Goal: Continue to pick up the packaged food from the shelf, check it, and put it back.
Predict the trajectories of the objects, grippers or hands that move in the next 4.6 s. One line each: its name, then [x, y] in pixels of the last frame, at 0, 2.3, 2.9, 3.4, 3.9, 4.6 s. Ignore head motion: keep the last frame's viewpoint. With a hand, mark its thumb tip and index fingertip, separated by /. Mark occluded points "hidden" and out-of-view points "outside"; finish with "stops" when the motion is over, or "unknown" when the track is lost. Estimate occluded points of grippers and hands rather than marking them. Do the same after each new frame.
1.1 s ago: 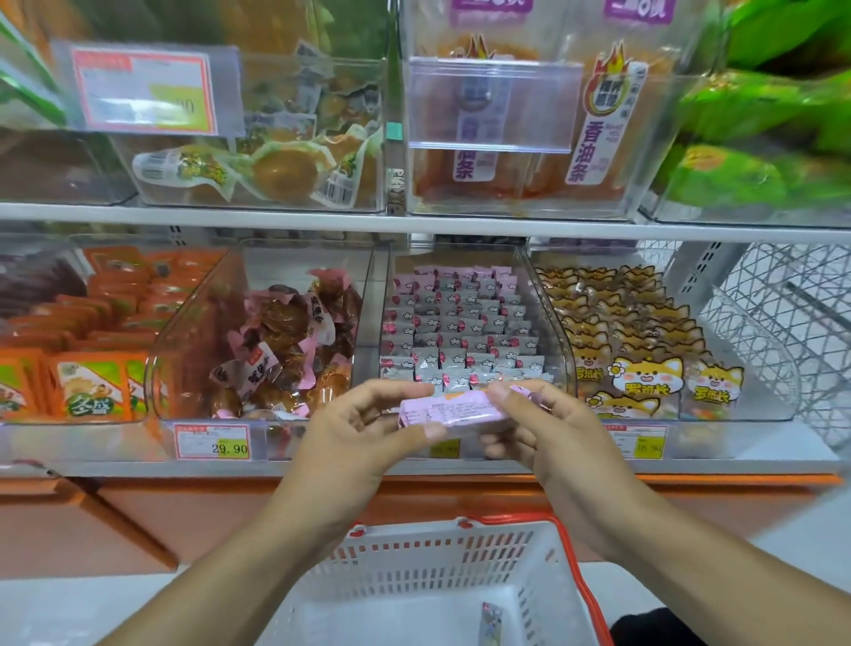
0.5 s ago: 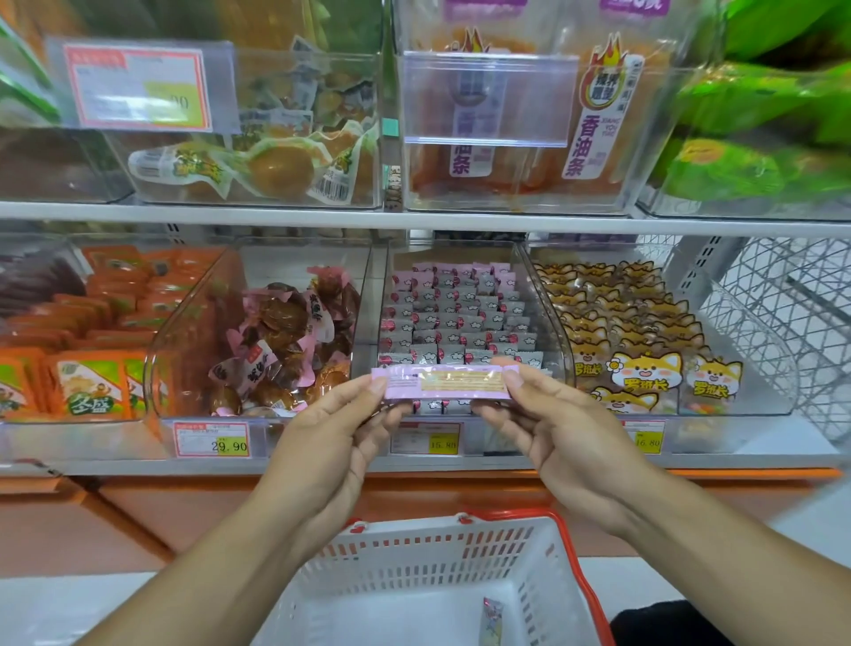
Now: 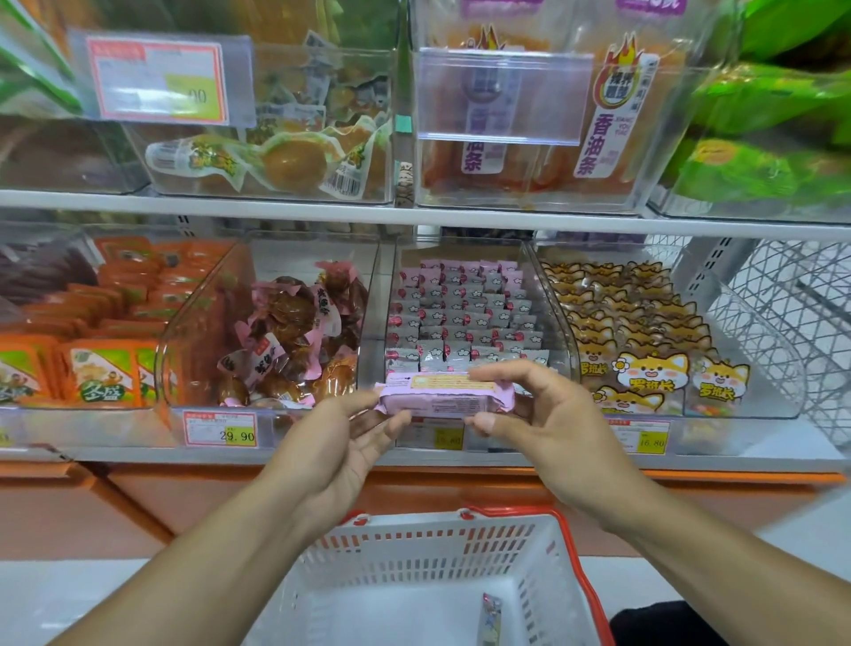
pink wrapped snack bar: hidden [439, 293] [434, 381] [437, 388] [433, 397] [437, 382]
left hand: [379, 397]/[390, 395] [387, 350]/[373, 334] [364, 387]/[378, 385] [366, 394]/[376, 390] [381, 380]/[404, 392] [381, 378]/[382, 405]
right hand: [476, 422]/[468, 377] [485, 295]/[478, 285] [504, 380]/[487, 380] [468, 413]/[472, 361] [458, 416]/[466, 352] [491, 366]/[471, 372]

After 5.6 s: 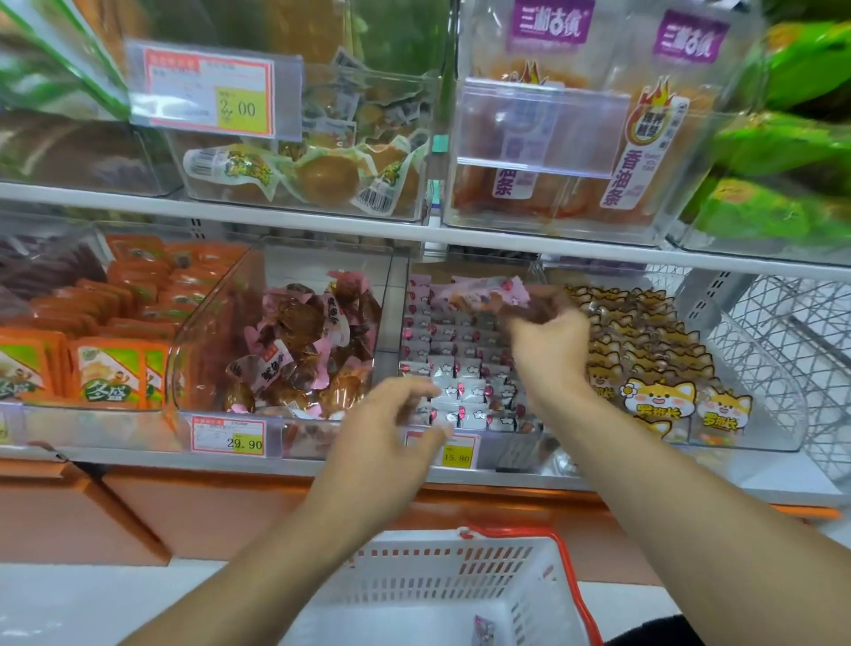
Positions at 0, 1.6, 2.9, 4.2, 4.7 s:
pink wrapped snack bar: hidden [468, 268] [458, 413] [452, 400] [471, 362]
left hand: [449, 423]/[445, 392] [463, 442]/[463, 402] [387, 412]/[391, 413] [387, 403]/[390, 397] [409, 375]/[421, 369]
right hand: [498, 306]/[512, 295] [508, 288]/[498, 272] [473, 438]/[482, 388] [508, 385]/[502, 350] [511, 352]/[512, 336]

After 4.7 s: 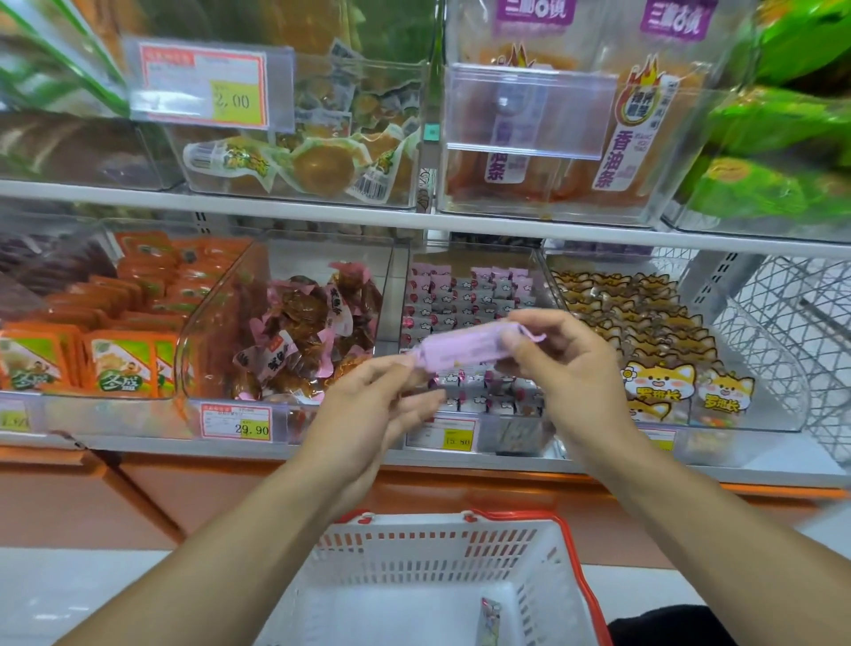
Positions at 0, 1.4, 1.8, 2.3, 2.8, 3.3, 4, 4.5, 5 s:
pink wrapped snack bar: hidden hidden hidden hidden [436, 375] [449, 373] [461, 382] [452, 379] [456, 369]
left hand: [408, 360]/[420, 355] [486, 435]/[487, 388] [481, 430]/[482, 387] [471, 420]/[473, 376] [386, 358]/[397, 360] [382, 374]/[384, 372] [414, 386]/[410, 353] [406, 378]/[410, 374] [388, 365]/[400, 365]
right hand: [508, 336]/[508, 320] [488, 271]/[473, 258] unknown

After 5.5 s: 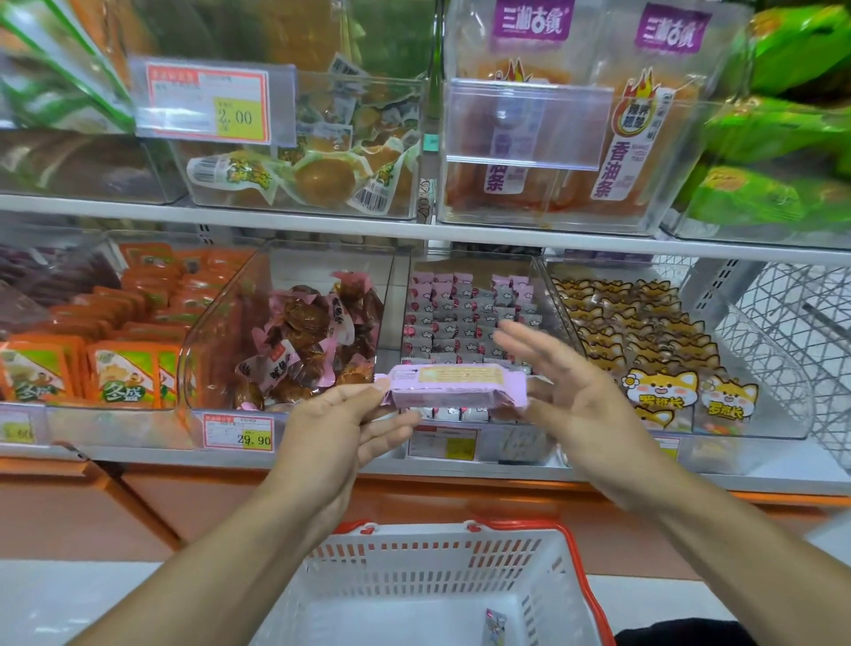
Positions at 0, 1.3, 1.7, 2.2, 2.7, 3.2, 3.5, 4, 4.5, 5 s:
left hand: [385, 384]/[388, 395] [489, 424]/[487, 379] unknown
right hand: [511, 397]/[501, 332] [499, 290]/[487, 285] unknown

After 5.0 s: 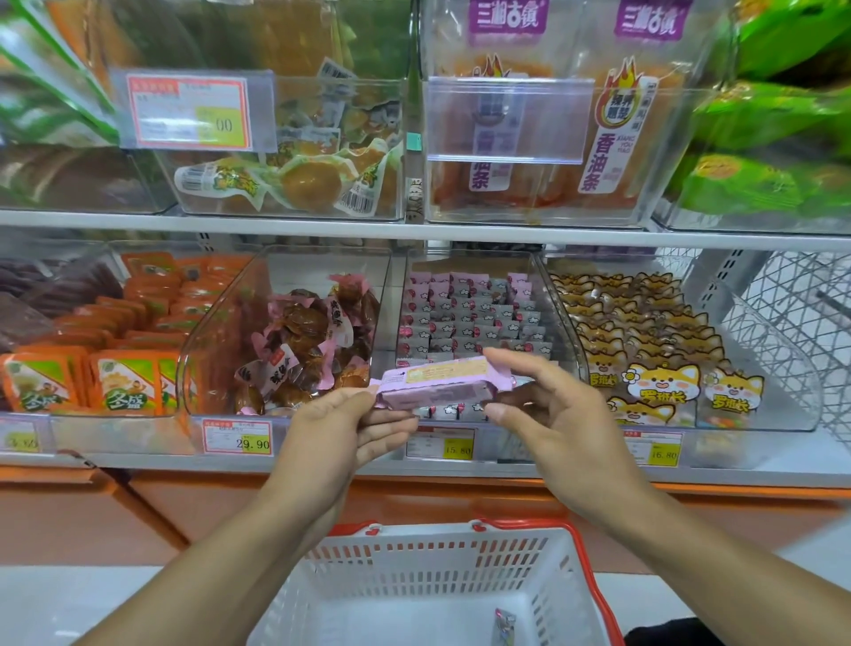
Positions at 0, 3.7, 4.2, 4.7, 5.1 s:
pink wrapped snack bar: hidden [527, 265] [454, 376] [435, 388] [442, 388]
left hand: [370, 391]/[384, 402] [506, 309]/[514, 269] [379, 376]/[401, 373] [370, 386]/[386, 393] [415, 408]/[396, 365]
right hand: [489, 405]/[483, 349] [556, 250]/[550, 247] [508, 371]/[505, 382] [496, 382]/[498, 365] [471, 407]/[479, 369]

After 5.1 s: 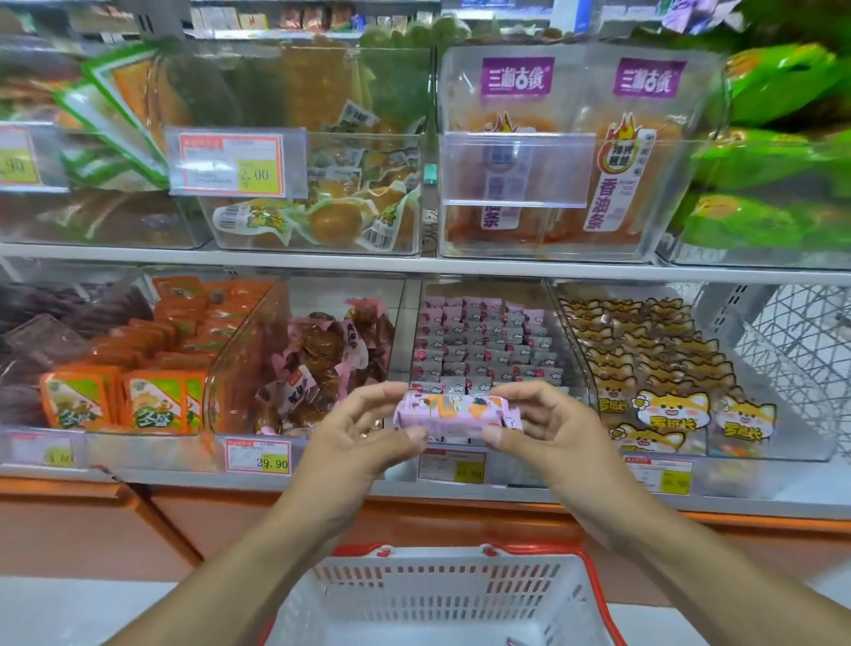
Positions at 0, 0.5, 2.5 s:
left hand: [429, 432]/[411, 390] [400, 398]/[412, 395] [510, 439]/[502, 389]
right hand: [482, 432]/[490, 395] [491, 423]/[493, 387] [536, 303]/[539, 305]

